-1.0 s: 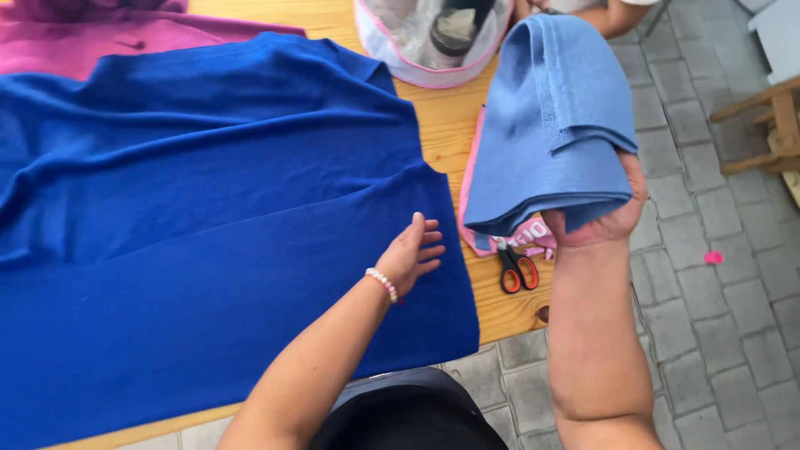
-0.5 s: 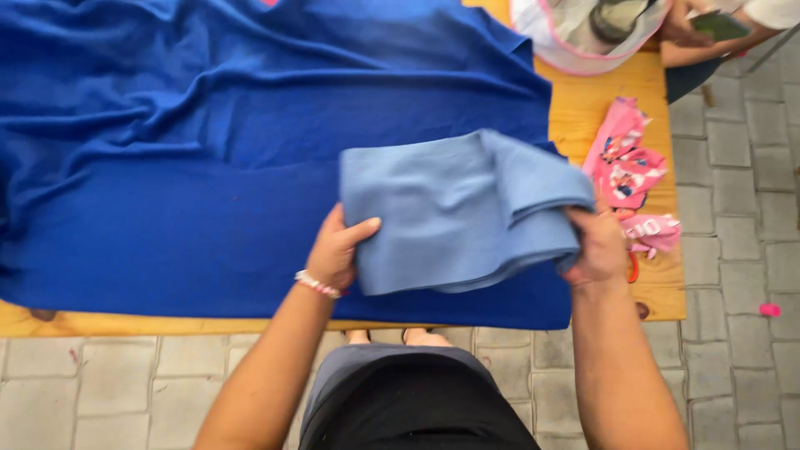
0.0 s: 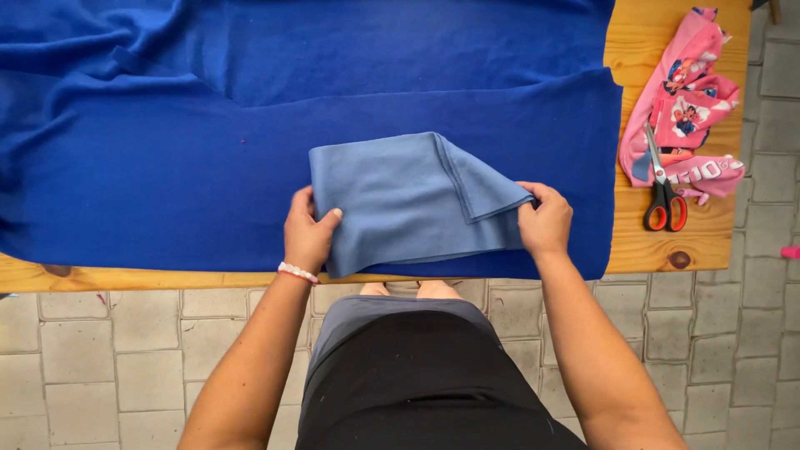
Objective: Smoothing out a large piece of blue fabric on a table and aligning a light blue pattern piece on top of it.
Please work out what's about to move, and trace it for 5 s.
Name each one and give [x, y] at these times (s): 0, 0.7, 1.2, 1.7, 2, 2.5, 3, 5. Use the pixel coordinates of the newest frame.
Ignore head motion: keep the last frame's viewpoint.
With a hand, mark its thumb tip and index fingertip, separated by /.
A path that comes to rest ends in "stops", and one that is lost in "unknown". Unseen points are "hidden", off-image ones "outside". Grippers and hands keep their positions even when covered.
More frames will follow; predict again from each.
light blue fabric pattern piece: [412, 202] [396, 206] [405, 197] [400, 208] [353, 217] [354, 216] [334, 163] [369, 199]
left hand: [338, 210]/[321, 186] [373, 216]/[380, 202] [428, 224]/[424, 199] [350, 226]/[332, 189] [191, 245]/[173, 234] [172, 228]/[169, 235] unknown
right hand: [526, 197]/[516, 185] [453, 219]/[461, 199] [459, 246]/[460, 201] [509, 214]/[534, 195] [498, 221]/[520, 218] [512, 204]/[516, 196] [635, 174]/[655, 158] unknown

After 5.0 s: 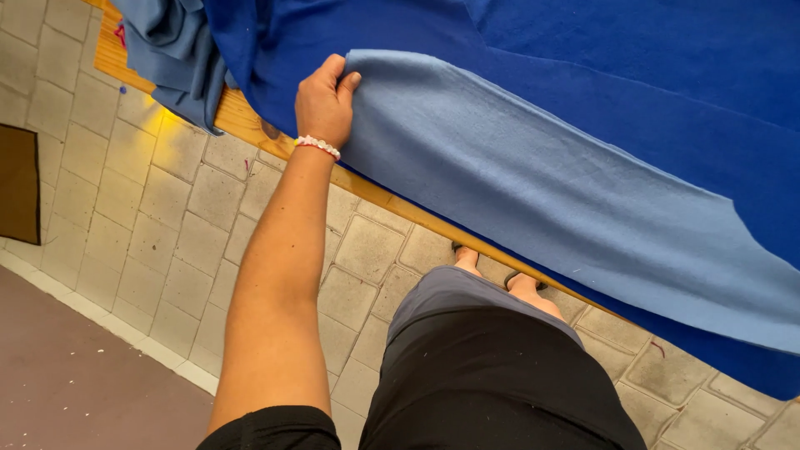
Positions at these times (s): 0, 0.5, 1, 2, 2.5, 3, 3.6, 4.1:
light blue fabric pattern piece: [550, 194] [549, 188] [548, 192] [526, 194] [527, 193] [529, 194] [538, 198] [536, 201]
left hand: [353, 75]/[338, 90] [362, 91]/[347, 88] [344, 120]/[332, 125] [367, 56]/[360, 50] [376, 55]/[368, 47] [377, 43]/[371, 37] [384, 51]/[387, 40] [378, 44]/[382, 32]

